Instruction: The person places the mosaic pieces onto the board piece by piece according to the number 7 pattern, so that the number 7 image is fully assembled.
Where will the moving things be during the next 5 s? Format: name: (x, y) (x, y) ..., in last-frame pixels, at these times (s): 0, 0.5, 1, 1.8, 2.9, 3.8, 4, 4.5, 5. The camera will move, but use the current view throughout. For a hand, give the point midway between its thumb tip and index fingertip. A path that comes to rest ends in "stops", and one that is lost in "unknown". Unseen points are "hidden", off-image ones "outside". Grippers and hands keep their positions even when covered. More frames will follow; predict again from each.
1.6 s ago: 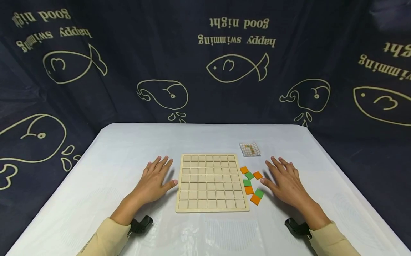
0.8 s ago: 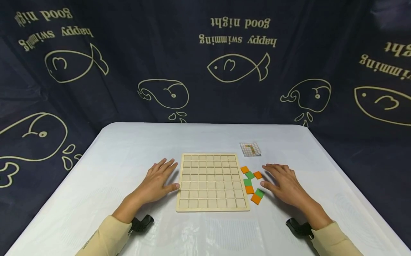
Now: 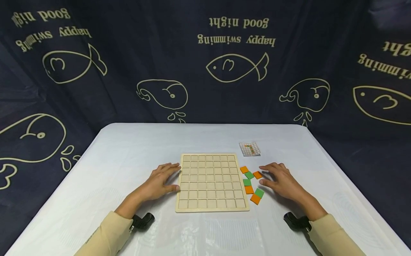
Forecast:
orange square mosaic tile: (258, 175) (258, 175) (258, 175) (258, 176) (258, 176) (250, 172) (246, 171) (236, 169) (226, 164)
right hand: (261, 176) (260, 176) (259, 176) (260, 177) (262, 178) (255, 174) (250, 173) (239, 171) (230, 166)

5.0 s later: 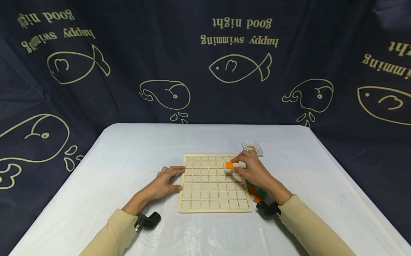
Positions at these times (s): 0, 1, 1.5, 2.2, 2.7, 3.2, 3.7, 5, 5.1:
orange square mosaic tile: (229, 165) (214, 163) (210, 162) (205, 162) stops
right hand: (232, 167) (217, 163) (212, 162) (207, 163) stops

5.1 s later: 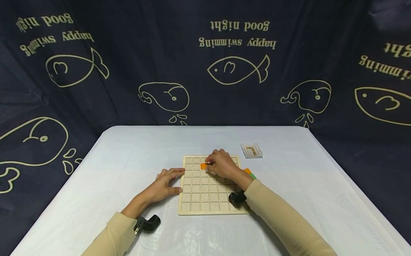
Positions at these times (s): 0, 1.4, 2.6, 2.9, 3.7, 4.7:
right hand: (206, 166) (221, 163) (244, 174) (249, 179) (259, 190) (261, 198)

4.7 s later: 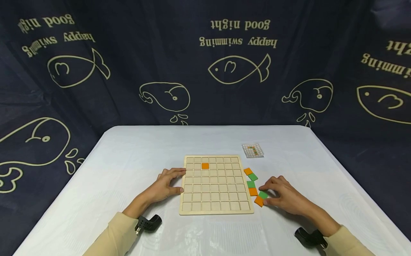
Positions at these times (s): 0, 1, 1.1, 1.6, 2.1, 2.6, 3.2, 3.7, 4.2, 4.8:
green square mosaic tile: (263, 196) (267, 200) (267, 201) (267, 201) (267, 198) (264, 193) (253, 186) (242, 180) (235, 173) (226, 168)
right hand: (262, 198) (269, 202) (269, 202) (269, 203) (270, 201) (267, 196) (256, 189) (245, 183) (238, 176) (230, 170)

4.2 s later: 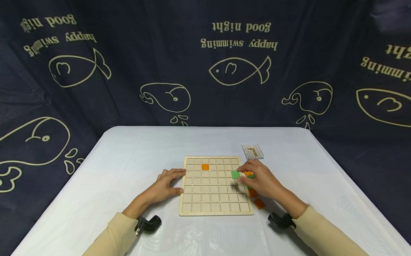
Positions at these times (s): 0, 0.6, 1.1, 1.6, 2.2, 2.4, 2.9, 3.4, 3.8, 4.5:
green square mosaic tile: (236, 174) (227, 169) (222, 167) (218, 166) (215, 165) stops
right hand: (238, 177) (230, 171) (224, 169) (220, 168) (216, 166) (216, 165) (214, 164) (214, 165) (214, 166) (214, 169)

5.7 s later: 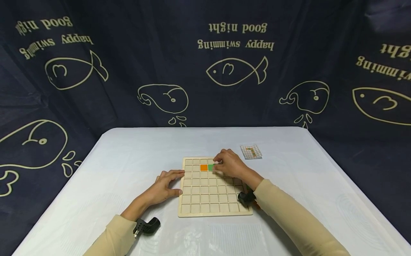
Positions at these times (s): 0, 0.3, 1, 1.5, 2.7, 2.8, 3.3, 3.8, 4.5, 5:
right hand: (213, 166) (217, 164) (226, 164) (235, 167) (251, 185) (252, 186) (256, 193) (260, 200) (259, 206) (261, 208)

